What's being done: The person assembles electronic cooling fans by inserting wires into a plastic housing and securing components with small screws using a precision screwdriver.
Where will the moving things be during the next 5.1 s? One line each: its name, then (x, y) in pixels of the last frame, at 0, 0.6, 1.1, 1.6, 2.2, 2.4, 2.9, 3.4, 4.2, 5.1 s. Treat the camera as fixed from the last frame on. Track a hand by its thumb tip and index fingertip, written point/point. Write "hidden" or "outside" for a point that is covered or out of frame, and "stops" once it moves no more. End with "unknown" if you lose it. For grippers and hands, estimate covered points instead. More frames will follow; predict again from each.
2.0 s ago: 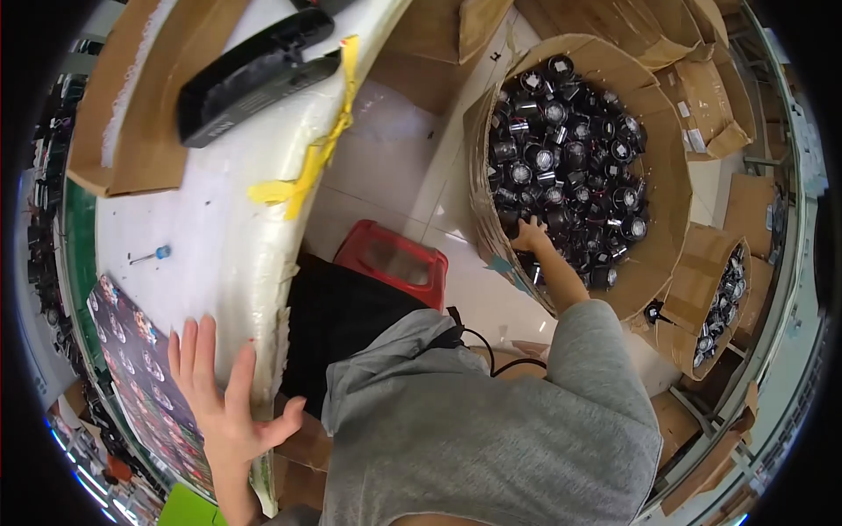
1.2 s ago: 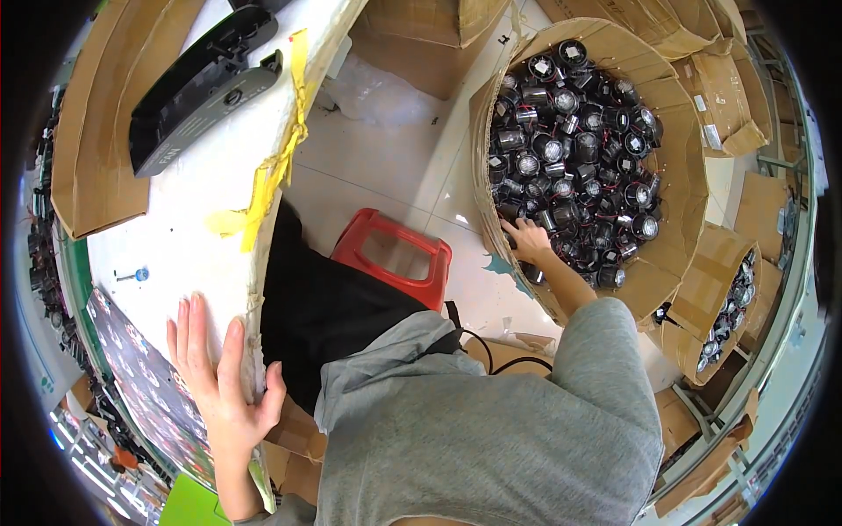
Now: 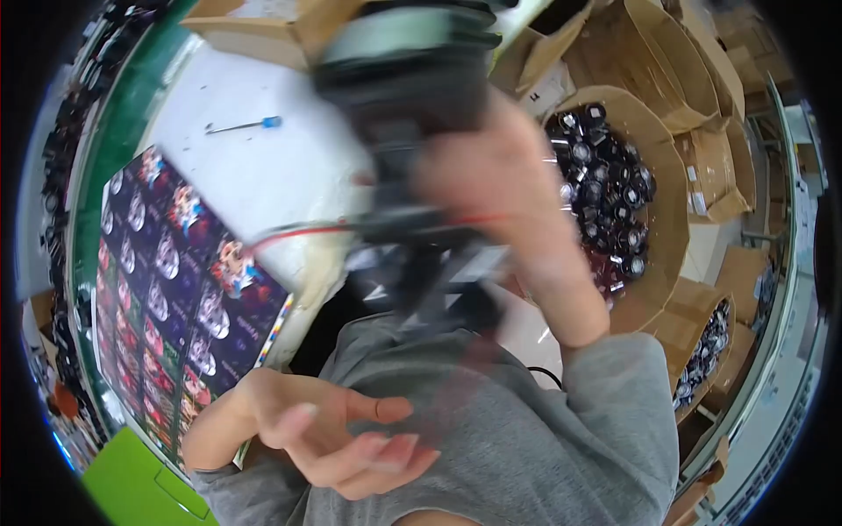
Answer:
bunch of black wired fans: (414, 171) (173, 322) (213, 297) (214, 302) (214, 302) (214, 302) (214, 302) (214, 302) hidden hidden
bunch of black wired fans: hidden hidden hidden hidden hidden (555, 256) (542, 261) (560, 245) (155, 349) (152, 305)
left hand: (392, 404)/(428, 441) (232, 356)/(165, 345) (285, 320)/(243, 300) (343, 267)/(336, 221) (349, 267)/(332, 225) (349, 266)/(330, 226) (351, 266)/(335, 227) (376, 271)/(349, 231) (212, 328)/(115, 376) (145, 322)/(93, 308)
right hand: (427, 179)/(392, 105) (203, 352)/(178, 313) (546, 272)/(561, 276) (539, 284)/(544, 291) (548, 266)/(560, 261) (535, 267)/(548, 256) (538, 261)/(544, 265) (576, 238)/(573, 256) (60, 314)/(83, 316) (168, 296)/(168, 270)

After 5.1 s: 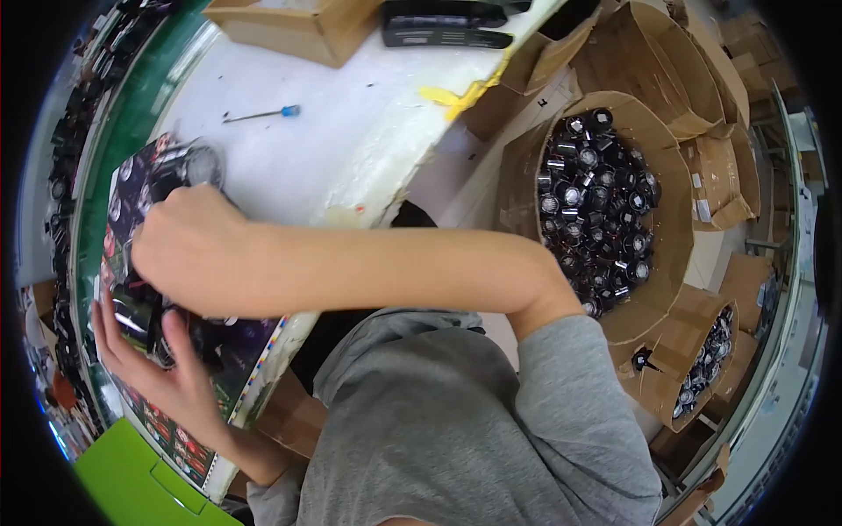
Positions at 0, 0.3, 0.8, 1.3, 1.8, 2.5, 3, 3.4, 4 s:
bunch of black wired fans: (158, 296) (172, 224) (161, 223) stops
left hand: (151, 314)/(98, 298) (129, 285)/(109, 255) (207, 202)/(167, 159) (282, 198)/(250, 145) (270, 197)/(244, 152) (274, 192)/(245, 150) (278, 190)/(257, 148) (267, 195)/(249, 152) (264, 192)/(245, 152)
right hand: (174, 288)/(174, 264) (182, 337)/(168, 290) (599, 257)/(618, 251) (614, 256)/(613, 260) (610, 255)/(610, 256) (610, 238)/(613, 254) (618, 284)/(625, 287) (616, 270)/(632, 279) (626, 252)/(617, 262)

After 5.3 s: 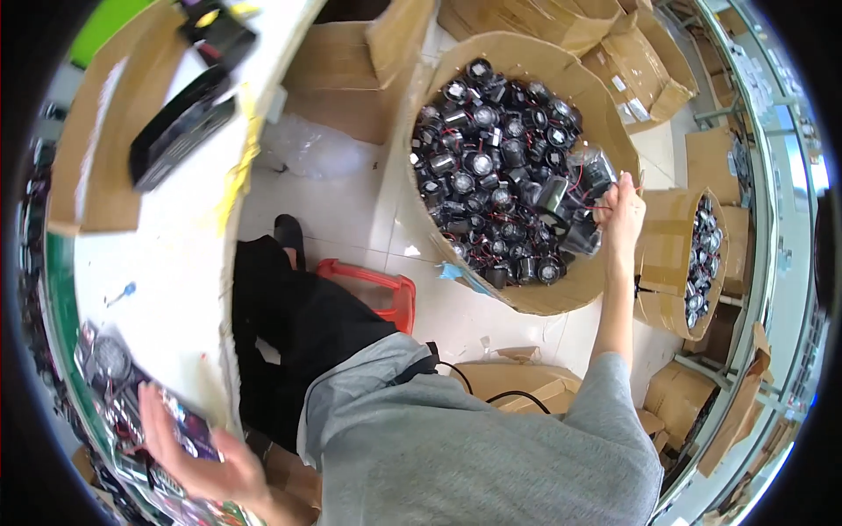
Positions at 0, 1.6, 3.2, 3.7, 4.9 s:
bunch of black wired fans: (574, 197) (146, 498) hidden hidden hidden
bunch of black wired fans: hidden hidden (578, 176) (562, 159) (549, 159)
left hand: (206, 422)/(149, 396) outside (213, 283)/(177, 211) (219, 279)/(184, 207) (230, 271)/(200, 192)
right hand: (627, 171)/(618, 209) (187, 337)/(171, 331) (577, 171)/(578, 176) (579, 152)/(578, 154) (558, 153)/(557, 158)

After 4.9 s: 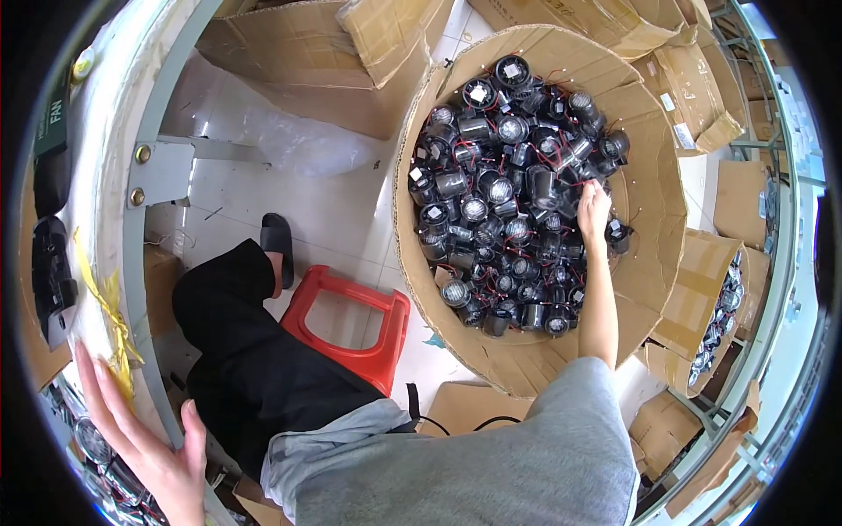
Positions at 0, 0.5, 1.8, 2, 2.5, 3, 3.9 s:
bunch of black wired fans: (572, 178) (540, 243) (171, 504) outside (169, 522) (169, 522) hidden
left hand: (162, 407)/(93, 366) (187, 514)/(152, 497) (139, 508)/(131, 492) (141, 497)/(132, 482) (114, 498)/(114, 481) unknown
right hand: (587, 180)/(584, 182) (649, 273)/(645, 308) outside unknown

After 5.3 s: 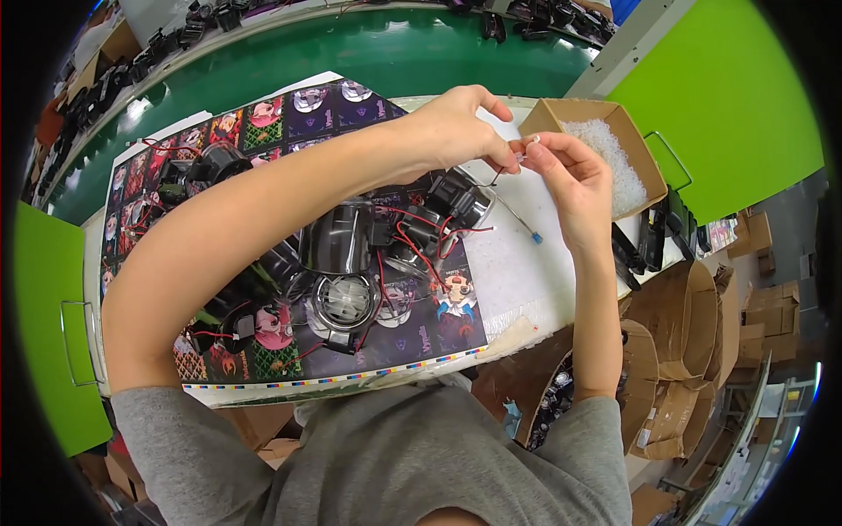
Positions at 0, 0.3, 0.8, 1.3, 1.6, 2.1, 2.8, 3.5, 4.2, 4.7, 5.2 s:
blue-handled precision screwdriver: (520, 221) (520, 221) (520, 221) (520, 221) (520, 221) (503, 200) (496, 138) hidden hidden hidden hidden
black cylindrical fan with red wires: (460, 197) (461, 195) (488, 178) (474, 168) (467, 165) (473, 166) (471, 161) (468, 160) (474, 161) stops
left hand: (512, 159)/(497, 123) (517, 140)/(517, 148) (489, 189)/(470, 145) (467, 156)/(482, 134) (448, 144)/(478, 135) (472, 163)/(479, 125) (481, 146)/(478, 128) (478, 149)/(484, 137) (479, 147)/(483, 135) (483, 147)/(487, 135) (486, 144)/(490, 134)
right hand: (533, 147)/(526, 142) (529, 133)/(533, 123) (517, 118)/(519, 115) (545, 111)/(537, 112) (502, 222)/(511, 182) (520, 217)/(515, 197) (511, 157)/(498, 133) (497, 167)/(490, 135) (502, 159)/(498, 132) (506, 159)/(505, 134) (505, 161)/(504, 135)

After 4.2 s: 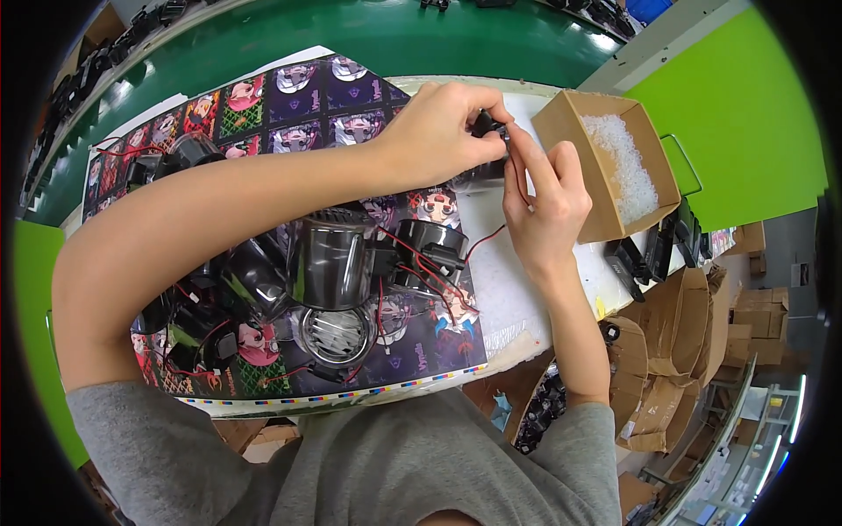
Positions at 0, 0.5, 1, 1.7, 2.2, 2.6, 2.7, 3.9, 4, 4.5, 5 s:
blue-handled precision screwdriver: hidden hidden hidden (526, 159) (533, 165) (549, 176) (550, 176) (621, 146) (620, 149) (612, 163) (600, 183)
left hand: (489, 141)/(495, 127) (495, 142)/(500, 128) (498, 139)/(503, 127) (494, 137)/(499, 124) (505, 141)/(509, 124) (501, 149)/(508, 131) (499, 149)/(507, 131) (502, 127)/(506, 128) (506, 122)/(509, 127) (540, 104)/(523, 95) (549, 96)/(545, 101)
right hand: (516, 157)/(515, 128) (520, 158)/(522, 130) (519, 160)/(522, 131) (515, 151)/(513, 126) (515, 163)/(521, 133) (523, 154)/(528, 132) (526, 152)/(529, 133) (624, 150)/(622, 151) (619, 162)/(621, 162) (607, 176)/(611, 176) (590, 119)/(574, 116)

